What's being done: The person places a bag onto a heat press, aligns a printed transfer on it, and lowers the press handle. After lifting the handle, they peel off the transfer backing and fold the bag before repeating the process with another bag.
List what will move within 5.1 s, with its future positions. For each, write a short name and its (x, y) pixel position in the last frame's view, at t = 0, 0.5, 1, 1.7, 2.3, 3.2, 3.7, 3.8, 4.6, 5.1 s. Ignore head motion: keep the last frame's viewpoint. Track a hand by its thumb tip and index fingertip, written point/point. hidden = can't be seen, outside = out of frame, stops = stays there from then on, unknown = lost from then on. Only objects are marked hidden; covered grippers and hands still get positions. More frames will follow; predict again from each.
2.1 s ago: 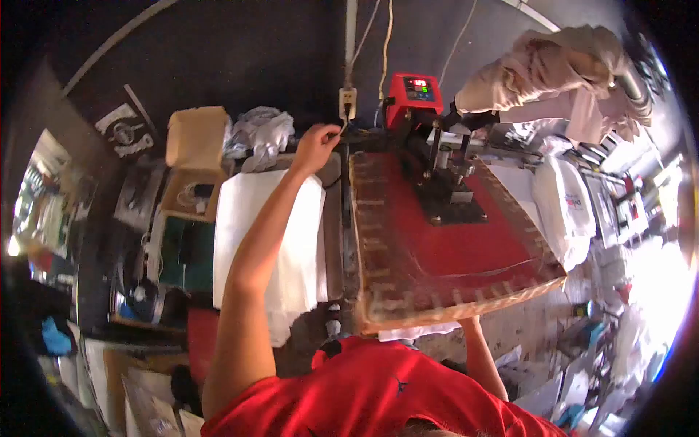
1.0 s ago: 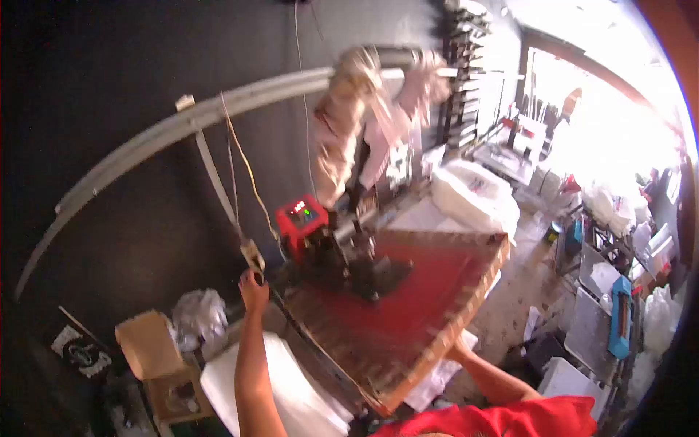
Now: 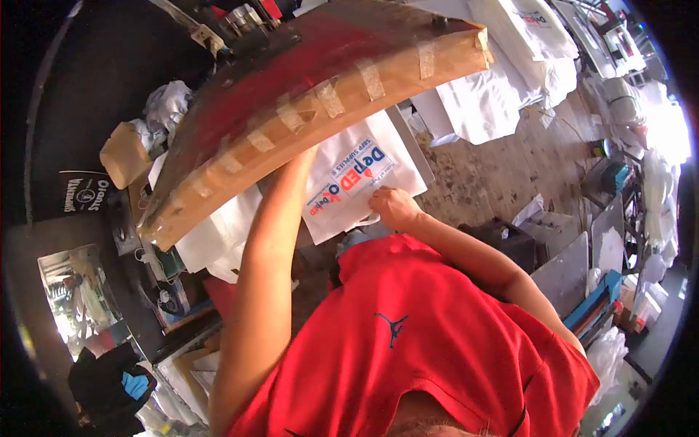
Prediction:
red heat press lid with cloth-wrapped handle: (300, 71) (300, 71) (300, 71) (300, 71) (300, 71) (270, 84) (320, 139) (326, 146) (318, 127) (291, 114)
white tote bag with DepED logo: (355, 175) (354, 173) (342, 170) (338, 169) (339, 172) (339, 172) (339, 172) (339, 172) hidden hidden
clear transfer film: (349, 175) (347, 177) (339, 173) (334, 140) hidden hidden hidden hidden hidden hidden
left hand: (337, 110)/(333, 94) (323, 104)/(316, 93) (291, 217)/(290, 214) (357, 181)/(333, 157) stops
right hand: (379, 212)/(376, 208) (377, 204)/(378, 198) (370, 153)/(379, 137) (366, 125)/(376, 116) (511, 67)/(507, 62) unknown

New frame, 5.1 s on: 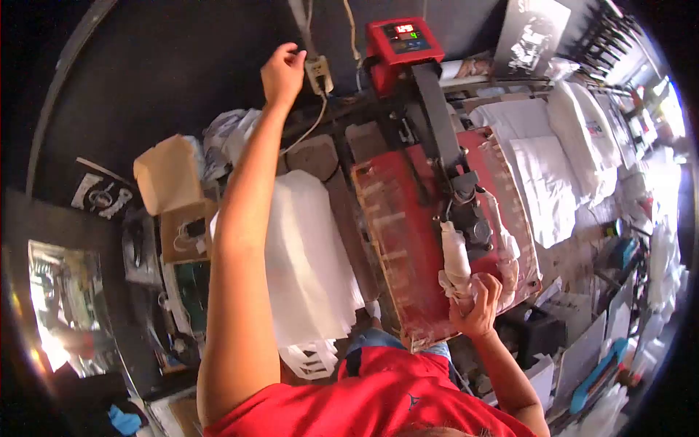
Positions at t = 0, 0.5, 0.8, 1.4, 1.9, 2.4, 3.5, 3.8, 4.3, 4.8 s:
left hand: (307, 50)/(299, 46) (317, 15)/(316, 10) (318, 16)/(317, 12) (298, 40)/(292, 42) (313, 42)/(302, 47) (315, 46)/(304, 51) (308, 46)/(304, 51) (303, 48)/(299, 53) (371, 111)/(361, 120) (502, 231)/(487, 231)
right hand: (458, 297)/(476, 275) (460, 296)/(476, 276) (462, 297)/(477, 276) (461, 298)/(476, 276) (461, 297)/(476, 276) (467, 298)/(478, 282) (458, 307)/(477, 283) (459, 310)/(479, 284) (460, 304)/(477, 281) (476, 315)/(482, 286)

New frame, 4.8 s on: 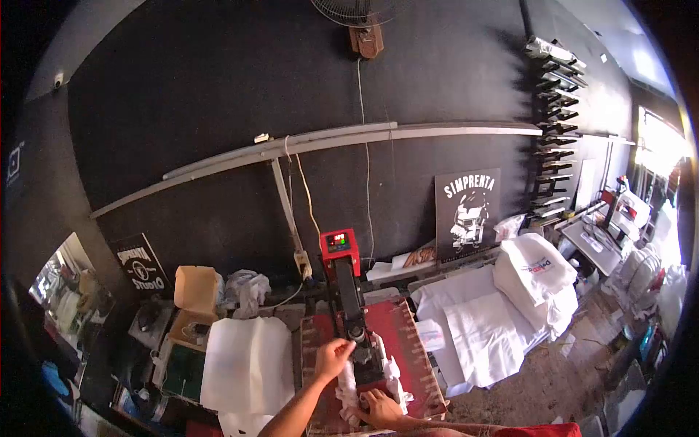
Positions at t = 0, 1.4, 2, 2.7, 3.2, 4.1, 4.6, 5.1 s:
left hand: (354, 342)/(350, 344) (373, 358)/(361, 344) (363, 347)/(334, 343) (364, 350)/(346, 348) (356, 354)/(340, 350) (356, 363)/(336, 353) (353, 364)/(333, 351) (393, 394)/(381, 399)
right hand: (353, 408)/(363, 392) (352, 412)/(365, 399) (346, 424)/(363, 405) (342, 426)/(364, 411) (342, 429)/(363, 413) (344, 431)/(363, 412) (347, 428)/(363, 412) (417, 231)/(418, 234)

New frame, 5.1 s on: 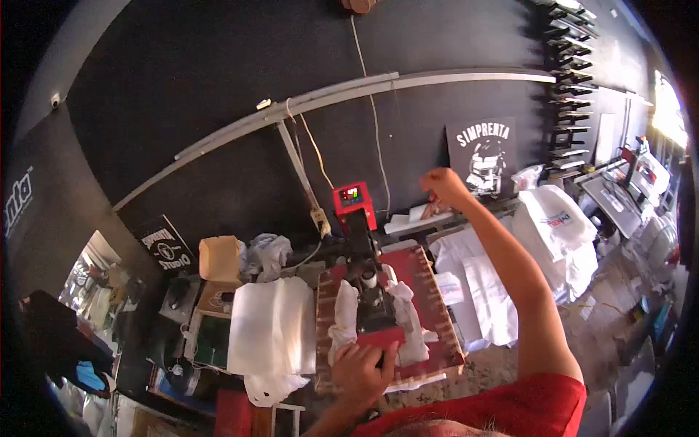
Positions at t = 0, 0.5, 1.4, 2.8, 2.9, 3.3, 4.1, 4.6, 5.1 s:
red heat press lid with cloth-wrapped handle: (379, 311) (379, 298) (379, 304) (355, 306) stops
left hand: (395, 347)/(384, 353) (384, 317)/(381, 325) (382, 331)/(373, 342) (315, 200)/(312, 201) (318, 201)/(315, 203) (316, 202)/(314, 202) (297, 181)/(298, 180) (309, 192)/(301, 189) (315, 189)/(298, 180)
right hand: (422, 179)/(424, 181) (395, 127)/(409, 115) (397, 139)/(404, 131) (320, 314)/(351, 305) (320, 311)/(354, 305) (311, 302)/(347, 312) (316, 301)/(350, 308) (317, 304)/(350, 308) (319, 308)/(354, 314)

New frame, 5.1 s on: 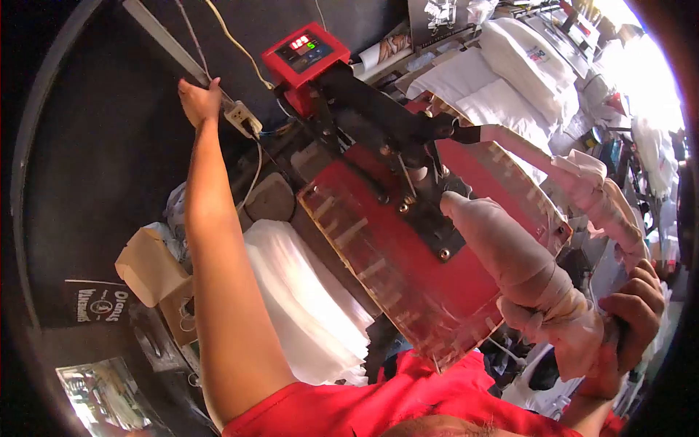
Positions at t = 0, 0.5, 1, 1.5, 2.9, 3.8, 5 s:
red heat press lid with cloth-wrapped handle: (431, 229) (435, 234) (468, 248) (494, 233) (452, 205) (439, 196) hidden
left hand: (219, 74)/(184, 77) (211, 93)/(184, 99) (265, 220)/(244, 219) (395, 397)/(396, 399) (218, 132)/(217, 129) (198, 118)/(209, 93) unknown
right hand: (600, 349)/(611, 303) (602, 340)/(612, 299) (606, 369)/(631, 326) (550, 335)/(539, 329) unknown

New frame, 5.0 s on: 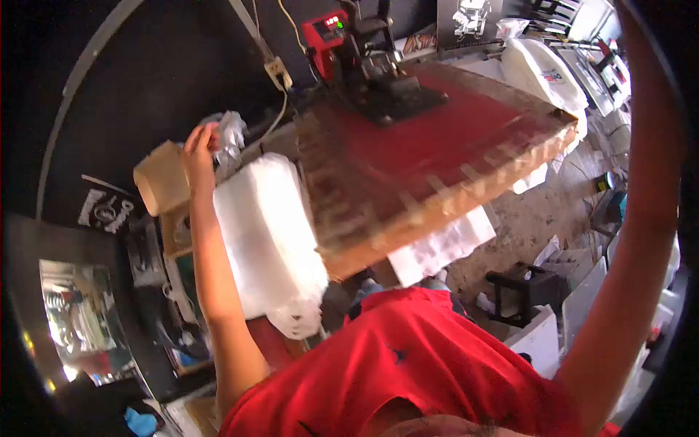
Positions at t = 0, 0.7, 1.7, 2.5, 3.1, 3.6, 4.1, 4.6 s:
white tote bag with DepED logo: (440, 246) (422, 206) (324, 313) (258, 256) (259, 245) (263, 236) stops

